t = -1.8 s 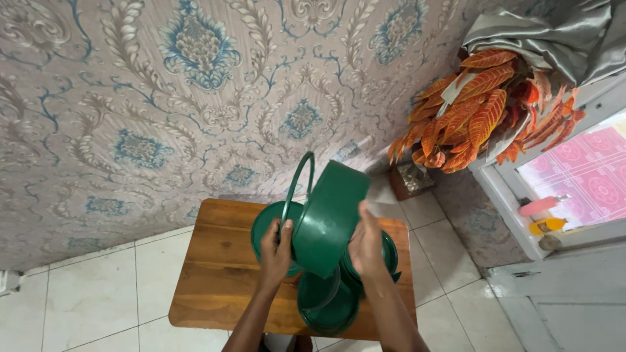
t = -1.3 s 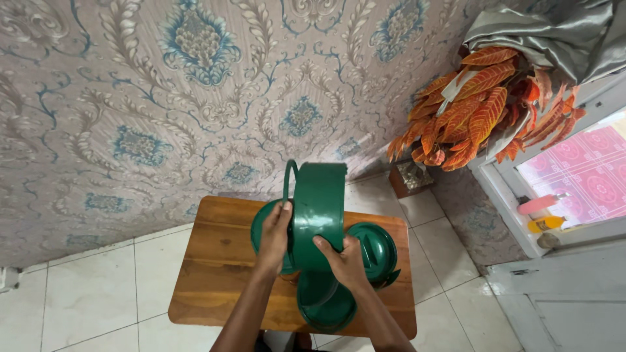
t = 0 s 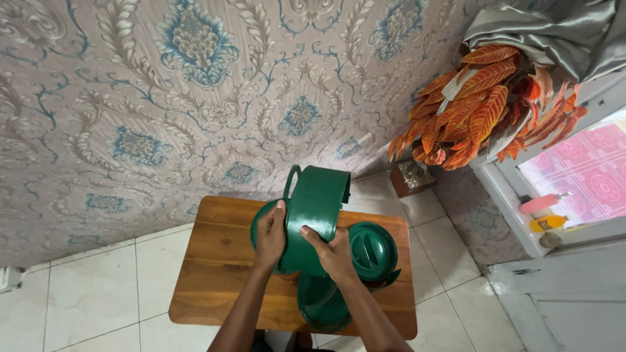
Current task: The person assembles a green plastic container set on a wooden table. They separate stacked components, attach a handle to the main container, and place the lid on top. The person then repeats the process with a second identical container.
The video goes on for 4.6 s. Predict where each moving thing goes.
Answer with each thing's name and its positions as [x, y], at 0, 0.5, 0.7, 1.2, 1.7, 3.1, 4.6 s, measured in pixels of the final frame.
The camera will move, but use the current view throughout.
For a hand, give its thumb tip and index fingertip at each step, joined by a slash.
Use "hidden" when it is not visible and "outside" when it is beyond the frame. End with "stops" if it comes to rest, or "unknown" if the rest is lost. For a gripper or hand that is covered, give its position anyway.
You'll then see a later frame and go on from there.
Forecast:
thin green plastic ring: [290, 207] [290, 210] [288, 209] [268, 208] [282, 246] [264, 231] [271, 243]
wide curved green plastic band: [314, 217] [314, 220] [315, 219] [338, 219] [313, 233] [382, 249] [391, 242]
left hand: [280, 205]/[288, 223] [281, 202]/[285, 225] [275, 201]/[282, 218] [227, 194]/[242, 212] [288, 239]/[288, 225] [268, 239]/[275, 249] [257, 259]/[259, 250]
right hand: [304, 230]/[303, 232] [305, 230]/[304, 231] [308, 229]/[306, 230] [337, 229]/[334, 231] [305, 267]/[307, 238] [391, 258]/[395, 259] [379, 264]/[381, 266]

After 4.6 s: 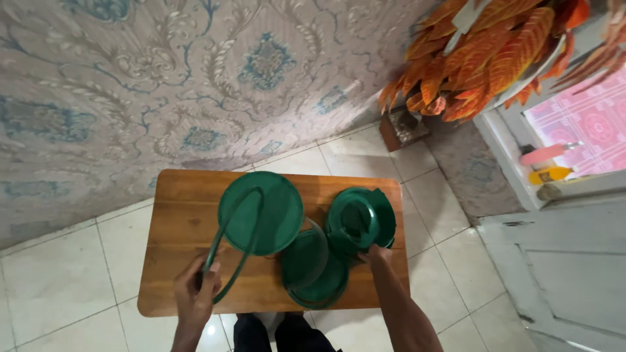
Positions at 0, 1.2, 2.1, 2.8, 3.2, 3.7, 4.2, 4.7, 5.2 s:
thin green plastic ring: [235, 244] [289, 271] [349, 244] [357, 236] stops
left hand: [217, 266]/[220, 252] [239, 270]/[254, 264] [270, 294]/[268, 284] [237, 260]/[225, 256] [246, 257]/[241, 259] [252, 254]/[245, 251] [254, 257]/[236, 241] [224, 242]/[237, 237] [244, 248]/[232, 239]
right hand: [371, 241]/[373, 242] [346, 254]/[338, 245] [372, 264]/[373, 261] [367, 262]/[357, 266] [366, 262]/[365, 268] [295, 245]/[301, 237] [290, 239]/[301, 221] stops

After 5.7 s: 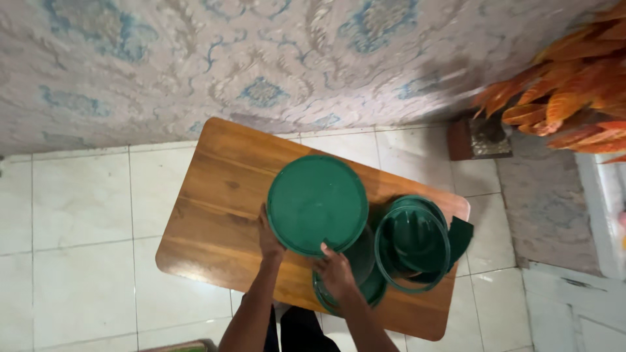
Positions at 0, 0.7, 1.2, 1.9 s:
left hand: [290, 222]/[266, 204] [284, 204]/[274, 191] stops
right hand: [324, 243]/[321, 239] [321, 240]/[316, 238] [300, 241]/[299, 237] [304, 238]/[304, 235]

